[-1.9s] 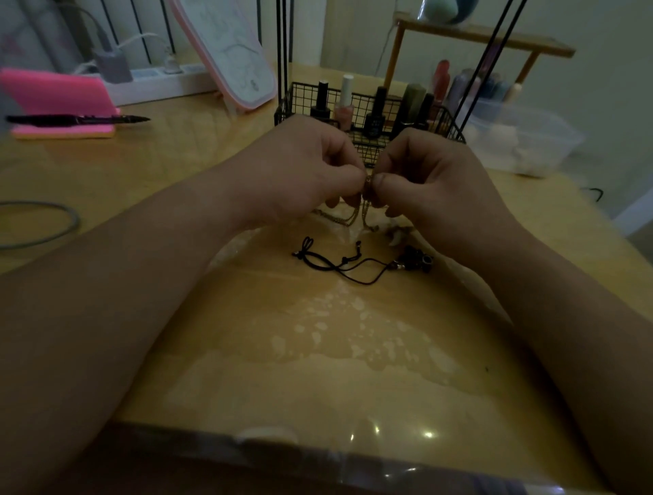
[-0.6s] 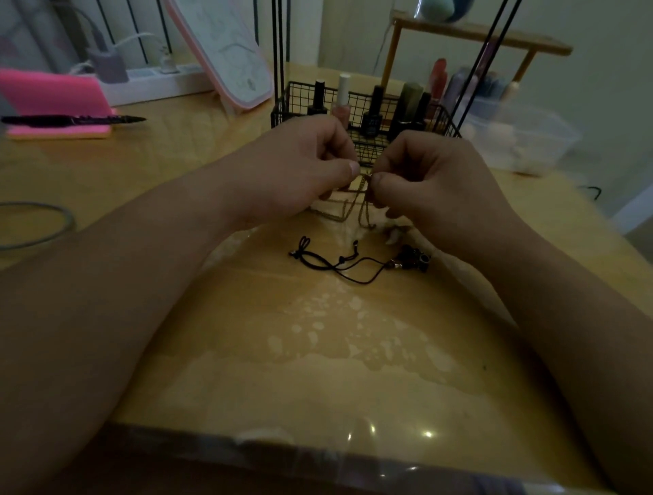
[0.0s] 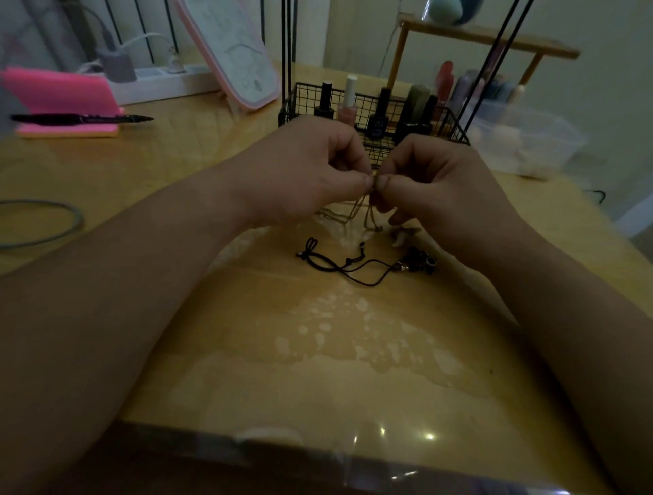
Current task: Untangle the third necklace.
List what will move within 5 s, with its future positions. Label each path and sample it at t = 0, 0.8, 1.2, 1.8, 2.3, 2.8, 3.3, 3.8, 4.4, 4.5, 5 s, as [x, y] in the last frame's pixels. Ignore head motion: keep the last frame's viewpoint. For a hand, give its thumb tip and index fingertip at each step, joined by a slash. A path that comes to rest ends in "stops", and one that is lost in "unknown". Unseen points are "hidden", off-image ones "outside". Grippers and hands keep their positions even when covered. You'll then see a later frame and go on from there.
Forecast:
left hand: [371, 182]/[368, 182] [375, 184]/[375, 173] [365, 179]/[368, 178] [360, 179]/[361, 183] [361, 185]/[362, 181] [355, 176]/[356, 170] [365, 184]/[361, 176] [363, 181]/[361, 180] [363, 190]/[359, 178] [365, 188]/[366, 177] [363, 173]/[362, 168]
right hand: [378, 184]/[381, 186] [385, 178]/[386, 177] [386, 186]/[384, 181] [378, 186]/[379, 186] [377, 195]/[388, 190] [380, 187]/[370, 167] [373, 183]/[369, 180] [374, 180]/[375, 180] [379, 178]/[375, 179] [382, 177]/[379, 178] [387, 181]/[389, 177]

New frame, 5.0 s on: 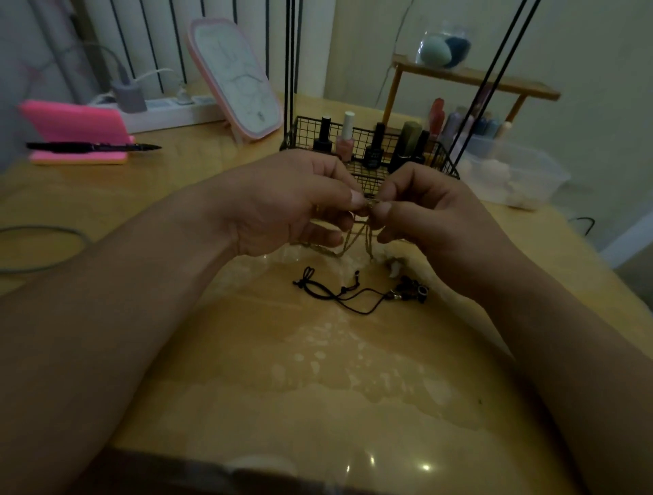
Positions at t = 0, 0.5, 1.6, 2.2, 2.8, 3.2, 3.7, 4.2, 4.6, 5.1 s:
gold chain necklace with starfish pendant: [367, 237] [356, 238] [361, 227] [357, 224] [363, 231] stops
left hand: [357, 206]/[357, 202] [353, 216]/[362, 214] [356, 214]/[363, 203] [358, 208]/[365, 187] [358, 206]/[358, 205] [365, 205]/[366, 210] [360, 203]/[366, 202] [362, 200]/[366, 191] stops
right hand: [379, 214]/[381, 211] [370, 218]/[372, 217] [382, 202]/[368, 187] [379, 204]/[370, 200] [375, 209]/[384, 207] [380, 204]/[386, 200] [380, 215]/[391, 212] [390, 204]/[373, 200] [384, 208]/[374, 209] [393, 203]/[392, 196]

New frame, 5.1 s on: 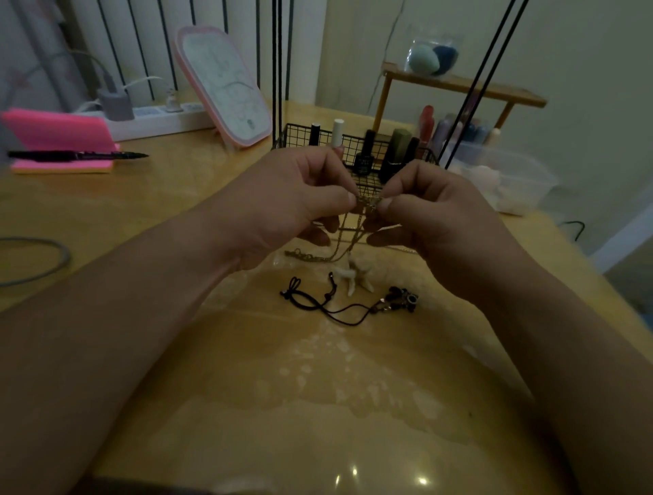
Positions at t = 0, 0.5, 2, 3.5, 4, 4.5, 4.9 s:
gold chain necklace with starfish pendant: [353, 239] [355, 245] [371, 240] [369, 237] [372, 233] stops
left hand: [351, 204]/[352, 201] [358, 205]/[359, 207] [353, 192]/[353, 196] [351, 196]/[351, 200] [350, 187]/[347, 182] [352, 190]/[356, 188] [360, 200]/[362, 203]
right hand: [382, 211]/[380, 205] [381, 212]/[375, 199] [373, 206]/[361, 205] [364, 205]/[361, 222] [374, 213]/[361, 213] [376, 195]/[369, 201] [378, 197]/[372, 213]

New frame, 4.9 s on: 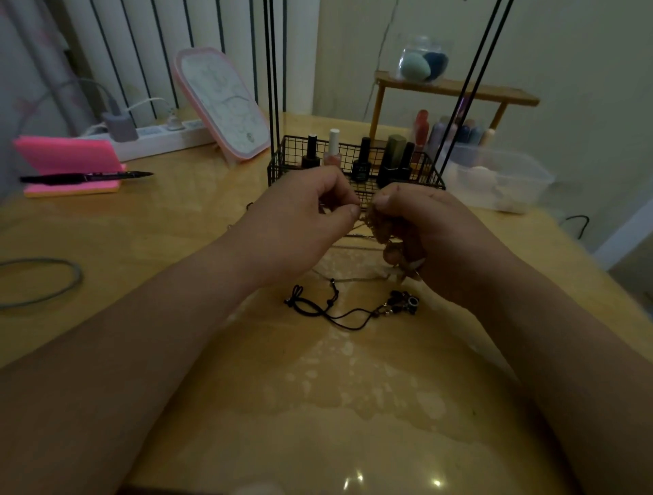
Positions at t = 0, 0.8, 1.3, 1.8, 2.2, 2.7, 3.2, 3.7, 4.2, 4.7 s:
gold chain necklace with starfish pendant: [371, 237] [363, 233] [374, 234] [367, 223] [364, 234] [363, 237] [335, 236] [337, 245] [369, 230] [371, 233]
left hand: [357, 207]/[358, 210] [350, 198]/[359, 198] [348, 194]/[354, 196] [345, 199]/[337, 197] [339, 192]/[330, 188] [346, 210]/[358, 190] [342, 188]/[357, 164] [348, 189]/[365, 166] [339, 177]/[360, 143] [336, 198]/[363, 156]
right hand: [374, 203]/[369, 219] [385, 207]/[387, 205] [381, 193]/[382, 197] [382, 189]/[370, 207] [365, 231]/[362, 221] [398, 186]/[387, 170] [371, 216]/[359, 198] [357, 232]/[351, 225] [380, 207]/[386, 198] [376, 209]/[366, 208]

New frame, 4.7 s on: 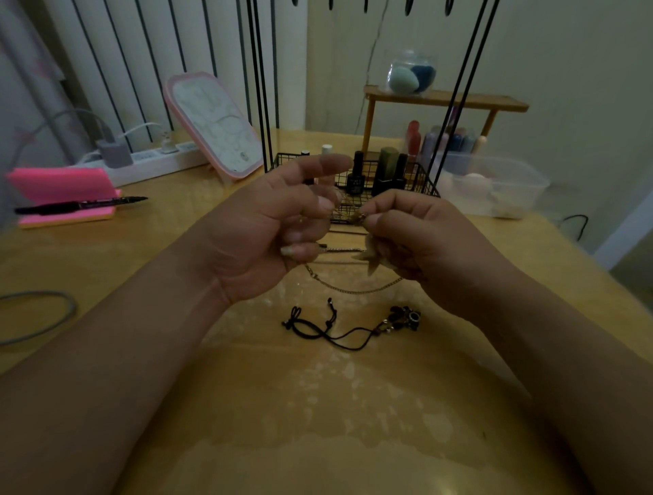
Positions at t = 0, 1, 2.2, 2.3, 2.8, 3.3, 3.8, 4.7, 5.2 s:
gold chain necklace with starfish pendant: [367, 249] [366, 249] [353, 247] [356, 247] [367, 254] [358, 239] [362, 232] [382, 220] [382, 244]
left hand: [330, 216]/[355, 173] [342, 236]/[350, 239] [344, 203]/[344, 215] [343, 211]/[343, 218] [351, 239]/[348, 241] [328, 193]/[334, 202] [332, 213]/[327, 209] [337, 204]/[341, 191] [352, 251]/[368, 258]
right hand: [371, 225]/[361, 224] [372, 212]/[372, 225] [366, 245]/[361, 250] [366, 241]/[365, 248] [372, 240]/[367, 234] [362, 243]/[369, 242] [379, 223]/[383, 218] [392, 183]/[397, 208] [381, 201]/[388, 227]

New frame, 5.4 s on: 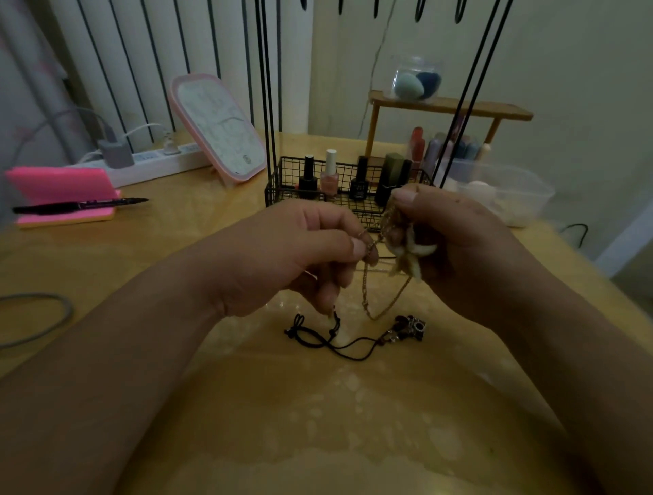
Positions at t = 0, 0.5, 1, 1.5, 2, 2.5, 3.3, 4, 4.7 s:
gold chain necklace with starfish pendant: [388, 253] [391, 249] [379, 259] [353, 253] [350, 263] [347, 270] [363, 260] [360, 274] [358, 268]
left hand: [358, 254]/[368, 264] [366, 233]/[362, 250] [361, 255]/[366, 262] [349, 214]/[352, 230] [346, 202]/[349, 216] [350, 202]/[355, 216] [341, 218]/[382, 204] [361, 248]/[357, 243] [356, 235]/[355, 235]
right hand: [395, 200]/[399, 226] [396, 201]/[393, 220] [400, 196]/[392, 215] [396, 206]/[402, 236] [357, 271]/[344, 251] [355, 270]/[356, 277] [366, 252]/[361, 259] [362, 234]/[355, 262] [369, 222]/[359, 248]

